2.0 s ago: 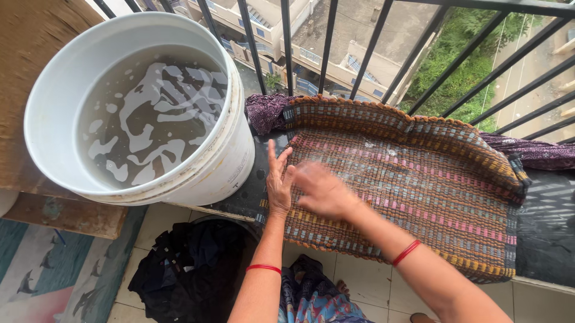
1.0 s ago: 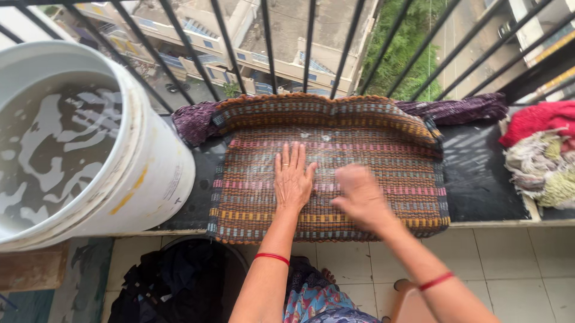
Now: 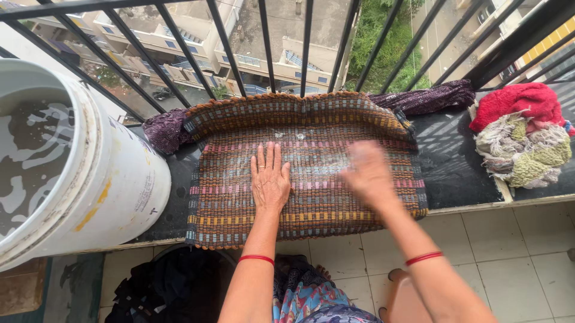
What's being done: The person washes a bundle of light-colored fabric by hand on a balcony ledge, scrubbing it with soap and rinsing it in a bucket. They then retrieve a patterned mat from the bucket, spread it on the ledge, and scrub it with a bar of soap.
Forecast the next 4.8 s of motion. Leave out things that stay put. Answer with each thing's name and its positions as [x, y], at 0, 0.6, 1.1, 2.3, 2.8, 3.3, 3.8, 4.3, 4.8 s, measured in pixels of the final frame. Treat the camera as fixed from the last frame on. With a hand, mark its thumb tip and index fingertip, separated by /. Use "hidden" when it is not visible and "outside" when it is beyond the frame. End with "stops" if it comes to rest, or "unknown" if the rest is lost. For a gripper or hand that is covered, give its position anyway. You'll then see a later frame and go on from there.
left hand: [287, 164]/[276, 145] [284, 158]/[273, 141] [284, 157]/[270, 139] [276, 173]/[264, 162] [256, 173]/[254, 165] [220, 164]/[226, 159] [233, 217]/[238, 197] [271, 175]/[259, 156] [261, 167]/[254, 154]
right hand: [345, 175]/[355, 148] [353, 154]/[371, 134] [336, 144]/[357, 122] [366, 146]/[363, 131] [361, 151]/[362, 143] [373, 139]/[375, 137] [398, 169]/[398, 163] [300, 199]/[308, 168] [270, 219]/[287, 185]

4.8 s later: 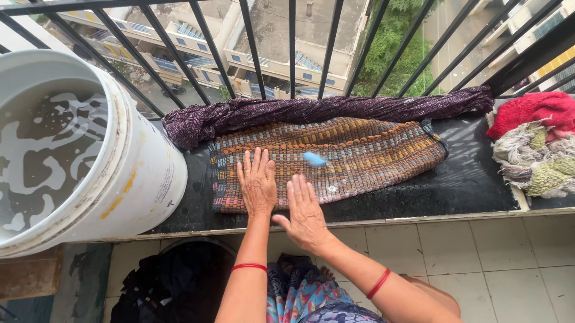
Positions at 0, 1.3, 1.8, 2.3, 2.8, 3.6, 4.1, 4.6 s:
blue soap bar: [314, 159] [290, 162] stops
left hand: [271, 162]/[264, 149] [276, 161]/[268, 151] [330, 187]/[331, 190] [331, 187]/[328, 184] [312, 169]/[312, 174] [327, 173]/[319, 177] [327, 181]/[321, 185] [328, 185]/[327, 184]
right hand: [280, 212]/[297, 179] [351, 181]/[355, 182] [349, 183]/[347, 180] [348, 182]/[347, 180] stops

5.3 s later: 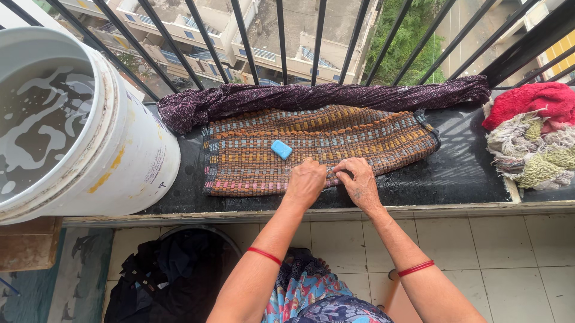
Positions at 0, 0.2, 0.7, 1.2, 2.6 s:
left hand: [321, 175]/[319, 175] [323, 178]/[316, 172] [323, 177]/[323, 176] [317, 172]/[313, 171] [287, 164]/[283, 168]

